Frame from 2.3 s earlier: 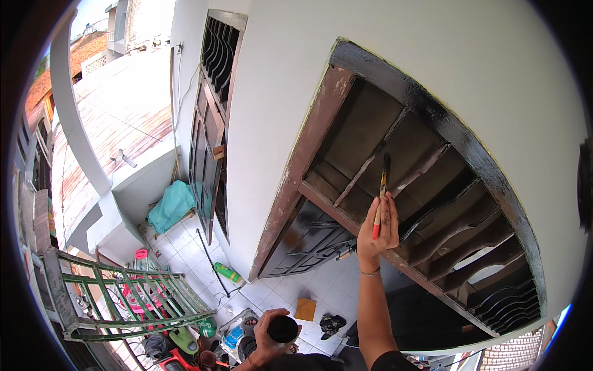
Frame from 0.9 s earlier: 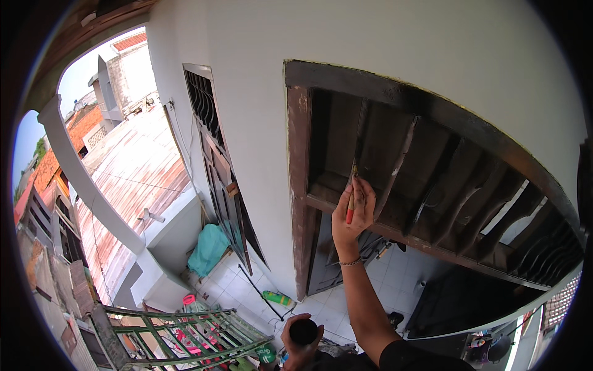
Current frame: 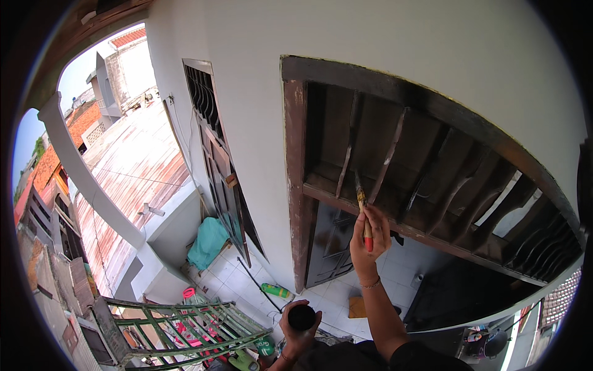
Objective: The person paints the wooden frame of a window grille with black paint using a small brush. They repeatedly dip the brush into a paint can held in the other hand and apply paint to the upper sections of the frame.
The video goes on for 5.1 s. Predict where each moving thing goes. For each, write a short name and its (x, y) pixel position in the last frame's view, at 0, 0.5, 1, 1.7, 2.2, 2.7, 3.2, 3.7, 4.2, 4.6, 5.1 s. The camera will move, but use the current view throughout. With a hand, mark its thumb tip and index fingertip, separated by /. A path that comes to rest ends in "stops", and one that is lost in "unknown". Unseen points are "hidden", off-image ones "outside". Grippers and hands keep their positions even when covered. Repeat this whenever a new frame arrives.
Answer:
small paintbrush with red-tipped wooden handle: (363, 210) (418, 286) (428, 305) (445, 307) (444, 308) (443, 304) (455, 304) (434, 277) (375, 184) (377, 180) (362, 180)
small can of black paint: (301, 319) (354, 309) (396, 307) (407, 307) (413, 307) (411, 311) (408, 309) (378, 300) (328, 301) (320, 298) (322, 299)
left hand: (320, 315)/(304, 305) (369, 310)/(357, 295) (404, 311)/(400, 294) (412, 312)/(408, 295) (415, 316)/(414, 297) (413, 318)/(410, 300) (412, 317)/(406, 297) (389, 305)/(375, 291) (343, 300)/(327, 294) (335, 296)/(320, 290) (334, 298)/(319, 291)
right hand: (363, 214)/(367, 208) (431, 281)/(434, 277) (423, 308)/(433, 299) (440, 310)/(447, 302) (439, 311)/(447, 303) (437, 305)/(446, 301) (452, 310)/(462, 301) (443, 273)/(450, 268) (378, 185)/(379, 184) (376, 177)/(379, 178) (360, 186)/(363, 182)

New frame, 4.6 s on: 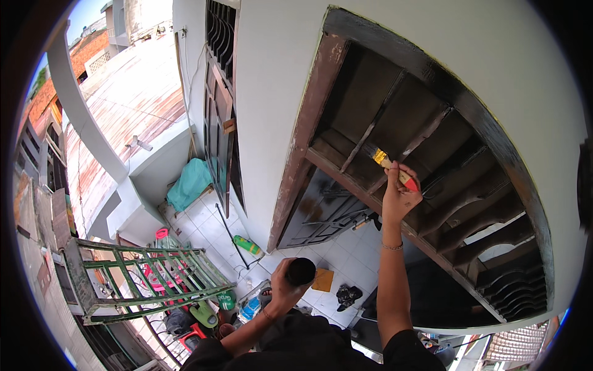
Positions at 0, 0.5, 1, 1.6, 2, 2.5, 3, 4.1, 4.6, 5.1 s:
small paintbrush with red-tipped wooden handle: (390, 166) (377, 162) (360, 180) (364, 169) (342, 163) (351, 161) (349, 165) (381, 156) (396, 144) (385, 143)
small can of black paint: (299, 272) (300, 273) (298, 277) (293, 281) (290, 281) (287, 283) (291, 279) (287, 280) (289, 282) (294, 281)
left hand: (314, 273)/(300, 264) (313, 275)/(300, 264) (312, 280)/(298, 267) (309, 282)/(295, 271) (307, 283)/(292, 271) (305, 284)/(290, 272) (307, 283)/(292, 270) (304, 281)/(290, 271) (305, 282)/(291, 272) (309, 283)/(296, 272)
right hand: (391, 163)/(392, 165) (373, 167)/(377, 164) (361, 182)/(365, 178) (363, 169)/(366, 169) (336, 170)/(339, 167) (339, 174)/(344, 163) (347, 178)/(346, 170) (387, 155)/(388, 155) (394, 143)/(397, 143) (391, 141)/(393, 140)

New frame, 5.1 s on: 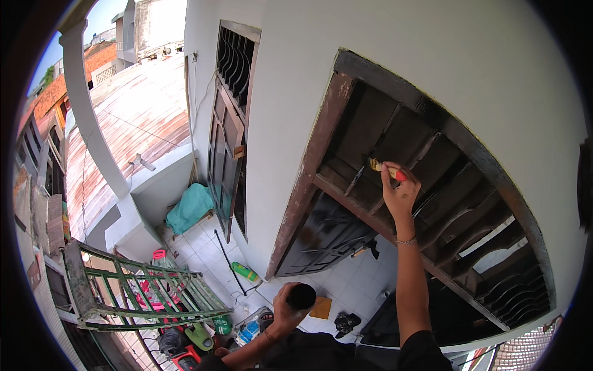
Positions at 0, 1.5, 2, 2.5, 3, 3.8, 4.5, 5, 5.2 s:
small paintbrush with red-tipped wooden handle: (382, 168) (345, 178) (367, 185) (371, 178) (392, 188) (349, 206) (358, 215) (358, 203) (359, 193)
small can of black paint: (300, 297) (287, 297) (301, 306) (301, 303) (297, 303) (300, 305) (299, 307) (306, 305) (310, 306)
left hand: (315, 299)/(302, 288) (304, 297)/(291, 285) (312, 303)/(299, 291) (311, 300)/(297, 288) (304, 303)/(293, 287) (311, 303)/(298, 290) (309, 308)/(298, 291) (313, 307)/(302, 290) (317, 310)/(306, 292)
right hand: (387, 166)/(389, 165) (345, 179)/(347, 176) (366, 184)/(367, 183) (375, 180)/(376, 179) (390, 184)/(390, 184) (350, 208)/(349, 207) (359, 216)/(360, 213) (362, 214)/(358, 210) (360, 199)/(355, 194)

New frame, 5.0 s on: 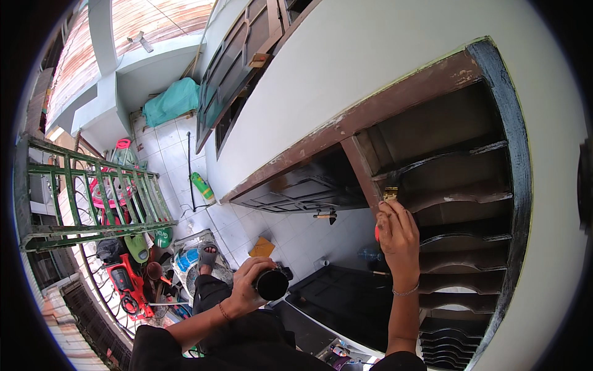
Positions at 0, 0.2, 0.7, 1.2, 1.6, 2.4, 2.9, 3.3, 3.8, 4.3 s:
small paintbrush with red-tipped wooden handle: (388, 201) (402, 196) (401, 163) (378, 203) (387, 201) (355, 317) (379, 336) (377, 345) (376, 341) (363, 336)
small can of black paint: (271, 284) (275, 287) (279, 290) (277, 287) (277, 285) (294, 286) (313, 295) (322, 301) (326, 313) (325, 315)
left hand: (277, 286)/(273, 267) (280, 291)/(276, 270) (284, 292)/(279, 271) (284, 287)/(276, 268) (284, 289)/(279, 269) (300, 293)/(301, 273) (313, 301)/(318, 283) (320, 306)/(327, 289) (326, 317)/(335, 302) (325, 318)/(334, 303)
right hand: (384, 214)/(386, 211) (398, 202)/(397, 195) (407, 161)/(399, 146) (373, 216)/(371, 216) (388, 205)/(400, 210) (358, 320)/(378, 319) (372, 344)/(393, 344) (372, 353)/(390, 353) (375, 342)/(391, 339) (355, 335)/(368, 332)

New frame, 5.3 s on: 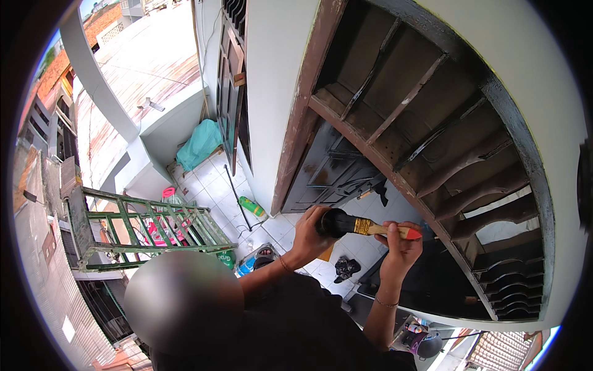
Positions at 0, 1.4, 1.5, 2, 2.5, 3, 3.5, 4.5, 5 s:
small paintbrush with red-tipped wooden handle: (375, 228) (374, 125) (378, 126) (365, 135) (367, 129) (365, 132) (353, 129) (345, 138) (360, 128)
small can of black paint: (332, 224) (304, 162) (300, 174) (298, 209) (292, 214) (292, 217) (293, 220) (289, 223) (286, 222)
left hand: (340, 233)/(333, 211) (312, 168)/(300, 156) (309, 179)/(297, 167) (308, 213)/(295, 200) (303, 216)/(290, 201) (303, 220)/(289, 206) (305, 223)/(290, 207) (302, 226)/(288, 210) (300, 225)/(286, 210)
right hand: (390, 226)/(397, 223) (377, 126)/(385, 127) (379, 129)/(387, 129) (365, 134)/(372, 133) (366, 129)/(370, 129) (364, 130)/(368, 129) (352, 127)/(356, 128) (344, 136)/(347, 138) (359, 126)/(363, 130)

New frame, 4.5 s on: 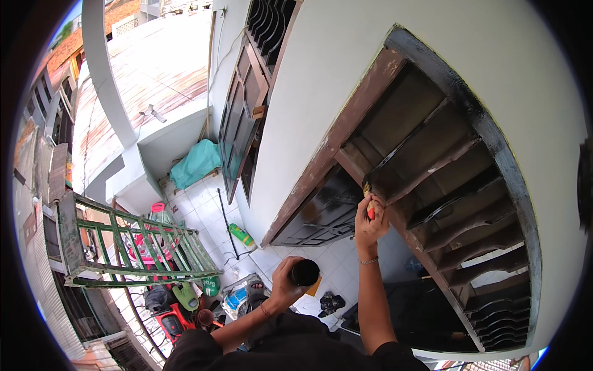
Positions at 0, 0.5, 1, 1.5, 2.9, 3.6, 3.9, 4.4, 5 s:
small paintbrush with red-tipped wooden handle: (369, 198) (386, 191) (389, 195) (367, 192) (364, 197) (361, 197) (356, 200) (385, 281) (424, 329)
small can of black paint: (304, 273) (301, 272) (296, 272) (286, 273) (289, 272) (291, 270) (294, 269) (315, 280) (377, 315)
left hand: (316, 276)/(304, 261) (314, 275)/(301, 261) (310, 275)/(297, 262) (302, 277)/(288, 264) (306, 276)/(292, 263) (306, 274)/(294, 261) (308, 272)/(297, 262) (328, 287)/(319, 274) (383, 327)/(383, 309)
right hand: (368, 194)/(372, 198) (385, 188)/(389, 193) (387, 195)/(391, 198) (359, 197)/(365, 191) (358, 204)/(364, 198) (352, 204)/(357, 199) (349, 208)/(354, 203) (396, 286)/(394, 282) (436, 340)/(434, 335)

